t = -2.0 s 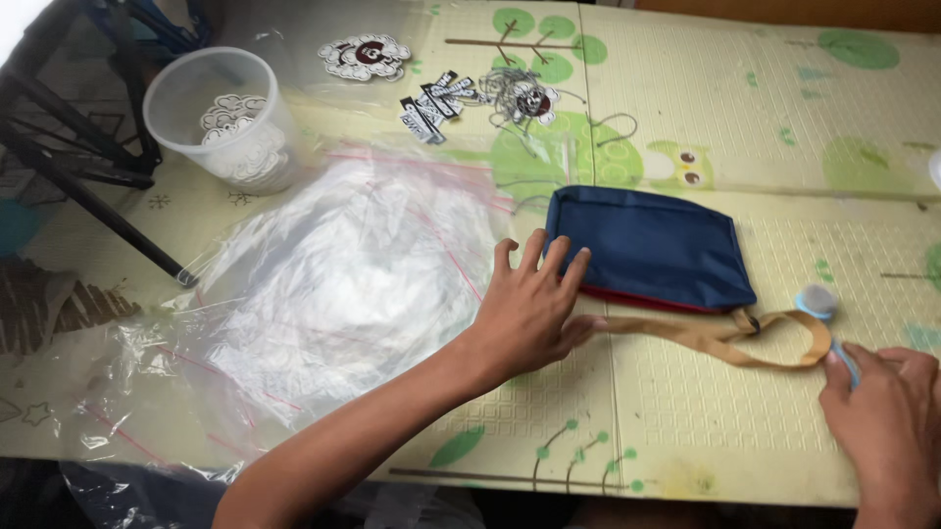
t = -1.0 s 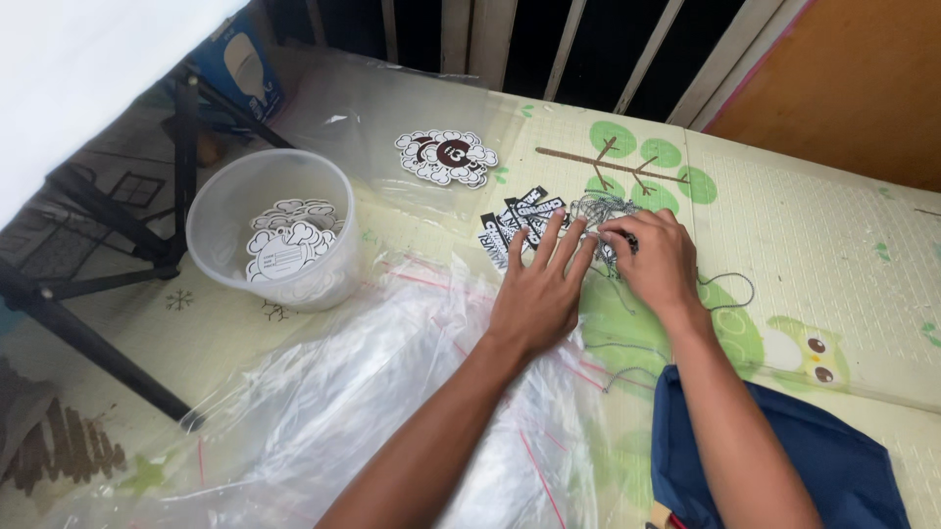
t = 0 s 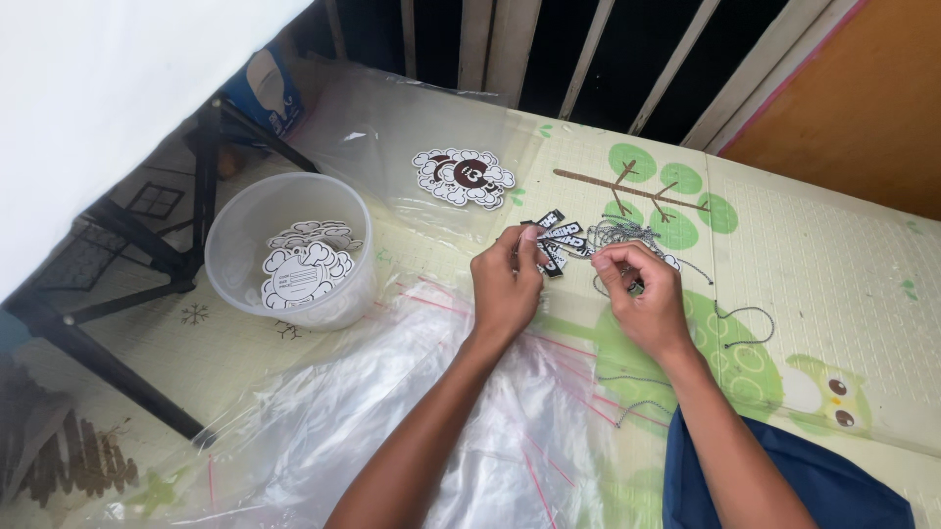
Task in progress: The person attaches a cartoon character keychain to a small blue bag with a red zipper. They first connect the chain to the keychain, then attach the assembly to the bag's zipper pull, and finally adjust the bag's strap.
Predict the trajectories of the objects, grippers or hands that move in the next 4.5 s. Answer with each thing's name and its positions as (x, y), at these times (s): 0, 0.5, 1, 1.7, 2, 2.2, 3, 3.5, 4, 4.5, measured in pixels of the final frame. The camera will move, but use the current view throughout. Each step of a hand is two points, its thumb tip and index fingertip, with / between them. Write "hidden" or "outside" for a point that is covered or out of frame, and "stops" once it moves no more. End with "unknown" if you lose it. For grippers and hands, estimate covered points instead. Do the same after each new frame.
short metal ball chain: (565, 242) (430, 229) (433, 228) (425, 226) (422, 222) (423, 224) (421, 226) (416, 232) (415, 229) hidden
cartoon skull-and-crossbones keychain tag: hidden hidden hidden hidden hidden hidden hidden (470, 183) (488, 239) (522, 230)
bunch of cartoon skull tags: (463, 175) (463, 175) (463, 175) (439, 170) (435, 172) (431, 174) (444, 171) (453, 171) (452, 212) (452, 212)
left hand: (528, 232)/(542, 232) (440, 212)/(451, 205) (435, 216)/(422, 192) (425, 221)/(418, 207) (421, 219)/(417, 207) (418, 220)/(412, 209) (411, 219)/(411, 210) (413, 221)/(411, 210) (414, 215)/(410, 204) (476, 214)/(484, 201)
right hand: (596, 258)/(595, 267) (574, 294)/(575, 287) (456, 201)/(482, 143) (414, 202)/(446, 146) (416, 209)/(440, 147) (428, 210)/(445, 158) (428, 200)/(459, 149) (442, 202)/(468, 137) (449, 240)/(476, 165) (530, 240)/(532, 197)

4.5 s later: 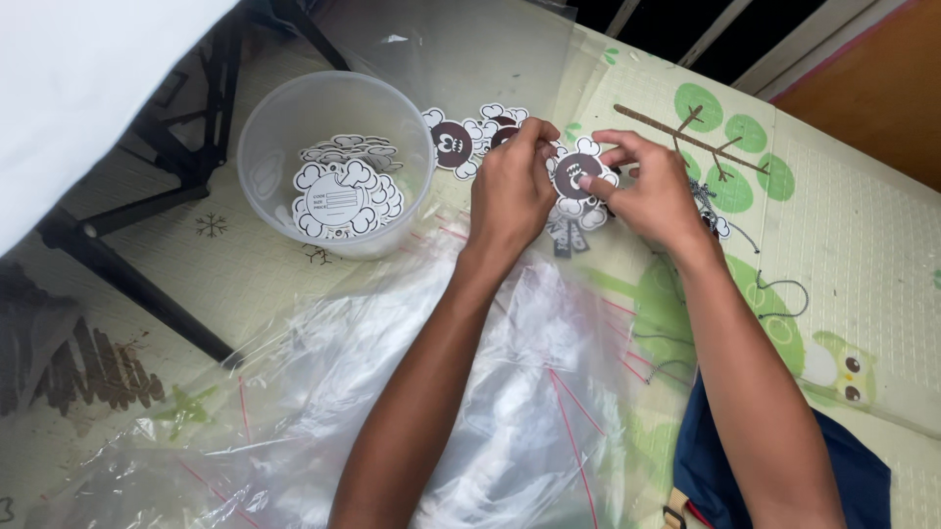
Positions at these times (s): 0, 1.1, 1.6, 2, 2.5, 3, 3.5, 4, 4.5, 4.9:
short metal ball chain: hidden outside outside (855, 457) (893, 496) (885, 497) (878, 493) (880, 489) (886, 490) (892, 496)
cartoon skull-and-crossbones keychain tag: (579, 175) (810, 524) outside (872, 463) (896, 464) (879, 478) (882, 482) (906, 506) (914, 508) (919, 514)
left hand: (541, 152)/(553, 139) outside outside (850, 468)/(851, 456) (882, 512)/(902, 441) (877, 483)/(888, 472) (876, 495)/(896, 481) (901, 514)/(918, 499) (898, 523)/(919, 492) outside/(928, 500)
right hand: (587, 188)/(597, 139) outside/(859, 500) outside (848, 462)/(887, 431) (883, 491)/(891, 458) (898, 497)/(899, 484) (880, 491)/(898, 471) (892, 493)/(888, 481) (902, 499)/(885, 483) (908, 505)/(881, 490)

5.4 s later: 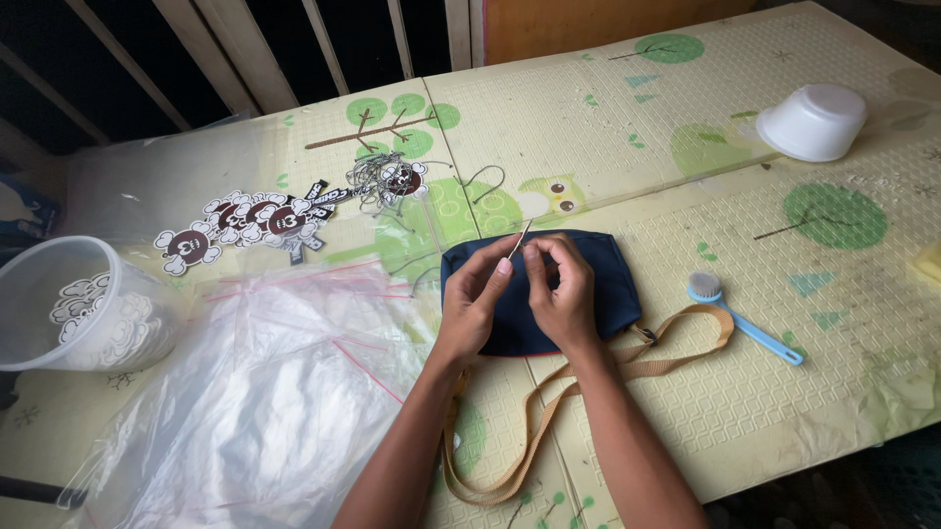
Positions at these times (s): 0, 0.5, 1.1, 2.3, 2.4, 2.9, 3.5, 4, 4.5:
cartoon skull-and-crossbones keychain tag: (518, 242) (516, 241) (519, 243) (519, 245) (520, 244) (518, 244) (519, 245) (519, 245) (504, 267)
left hand: (508, 262)/(516, 236) (509, 260)/(513, 240) (513, 265)/(516, 244) (513, 263)/(518, 242) (512, 262)/(516, 241) (510, 262)/(514, 238) (511, 263)/(515, 239) (512, 263)/(518, 245) (476, 257)/(479, 238)

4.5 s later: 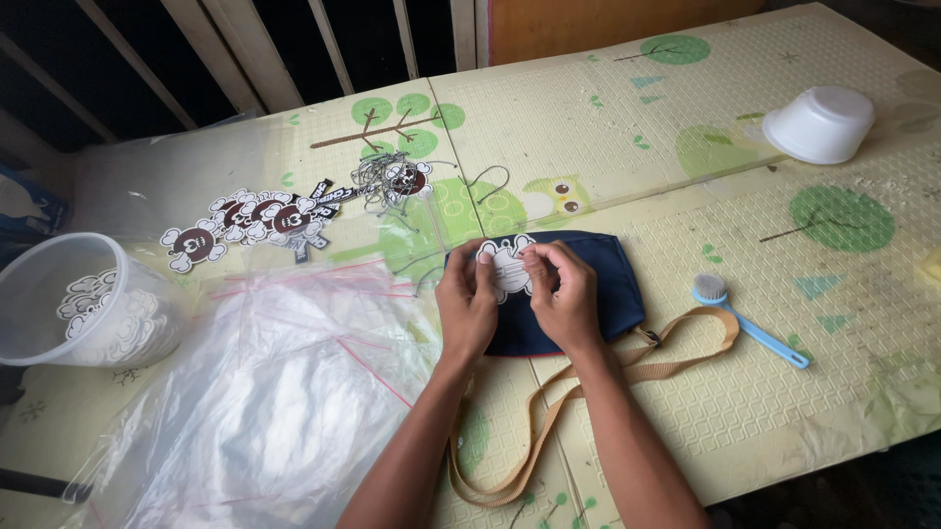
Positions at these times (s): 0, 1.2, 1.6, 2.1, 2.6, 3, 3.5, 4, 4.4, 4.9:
short metal ball chain: (528, 257) (510, 266) (505, 266) hidden hidden hidden hidden (518, 262) (533, 253) (511, 265)
cartoon skull-and-crossbones keychain tag: (509, 267) (515, 293) (514, 295) (516, 293) (515, 293) (516, 294) (517, 293) (514, 296) (515, 299) (500, 264)
left hand: (481, 257)/(484, 238) (501, 264)/(504, 262) (494, 261)/(496, 265) (498, 264)/(498, 270) (495, 263)/(497, 274) (495, 260)/(496, 282) (495, 262)/(496, 275) (483, 259)/(485, 274) (537, 325)/(496, 270) (504, 271)/(501, 255)
right hand: (527, 251)/(521, 256) (515, 261)/(514, 265) (506, 267)/(505, 266) (511, 265)/(512, 267) (507, 272)/(510, 269) (509, 274)/(510, 268) (510, 274)/(511, 268) (520, 267)/(521, 263) (536, 258)/(537, 254) (511, 267)/(513, 264)

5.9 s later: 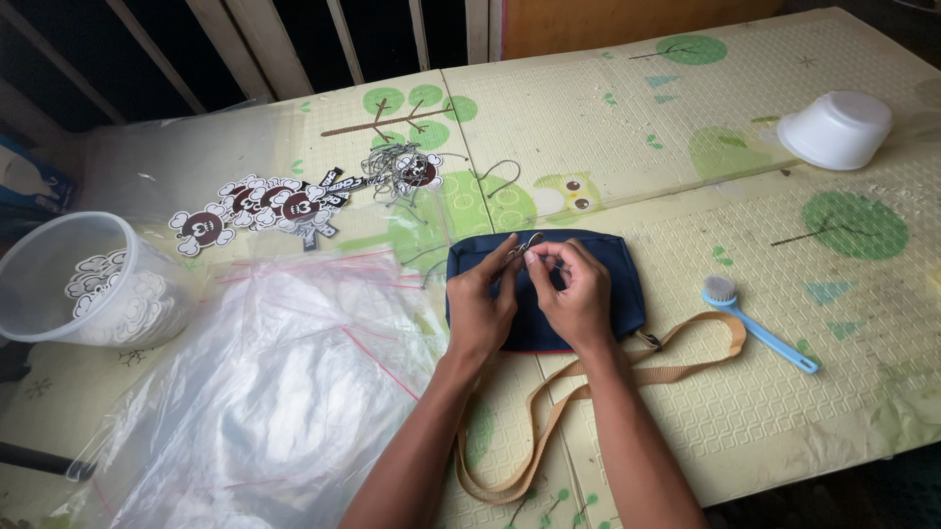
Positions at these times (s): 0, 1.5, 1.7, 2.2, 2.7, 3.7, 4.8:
short metal ball chain: (528, 254) (528, 253) (530, 253) (534, 254) (533, 255) (531, 255) (560, 279)
cartoon skull-and-crossbones keychain tag: (522, 248) (525, 246) (527, 246) (527, 244) (527, 248) (521, 252) (542, 267)
clear plastic zip bags: (273, 388) (273, 388) (273, 388) (273, 388) (273, 388) (273, 388) (257, 425)
left hand: (514, 263)/(515, 234) (517, 262)/(518, 235) (517, 264)/(521, 239) (518, 265)/(522, 234) (515, 271)/(515, 228) (508, 273)/(487, 217) (530, 281)/(544, 262)
right hand: (529, 255)/(531, 252) (533, 252)/(530, 254) (533, 252)/(531, 253) (532, 253)/(533, 250) (530, 252)/(535, 245) (531, 254)/(532, 247) outside

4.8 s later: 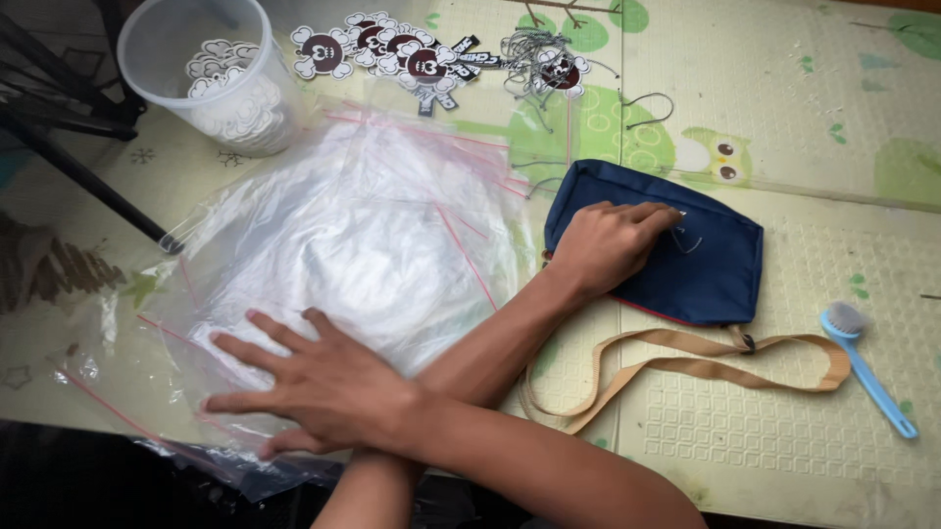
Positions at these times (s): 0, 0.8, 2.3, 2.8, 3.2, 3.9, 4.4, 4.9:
short metal ball chain: (685, 240) hidden (661, 220) (670, 219) (672, 206) (681, 164) (657, 164) (681, 179)
cartoon skull-and-crossbones keychain tag: (676, 219) (673, 210) (656, 199) (662, 191) (671, 181) (682, 149) (636, 170) (652, 178)
clear plastic zip bags: (353, 264) (331, 259) (343, 241) (342, 225) (329, 232) stops
left hand: (649, 230)/(676, 215) (645, 226)/(669, 211) (633, 207)/(652, 199) (640, 198)/(656, 192) (649, 193)/(667, 181) (672, 166)/(679, 154) (660, 126)/(655, 113) (676, 149)/(668, 137)
right hand: (258, 457)/(202, 401) (299, 319)/(242, 281) (352, 316)/(295, 306) (347, 318)/(309, 269) (435, 284)/(437, 208) (675, 174)/(691, 138) (679, 178)/(686, 174) (671, 201)/(672, 165)

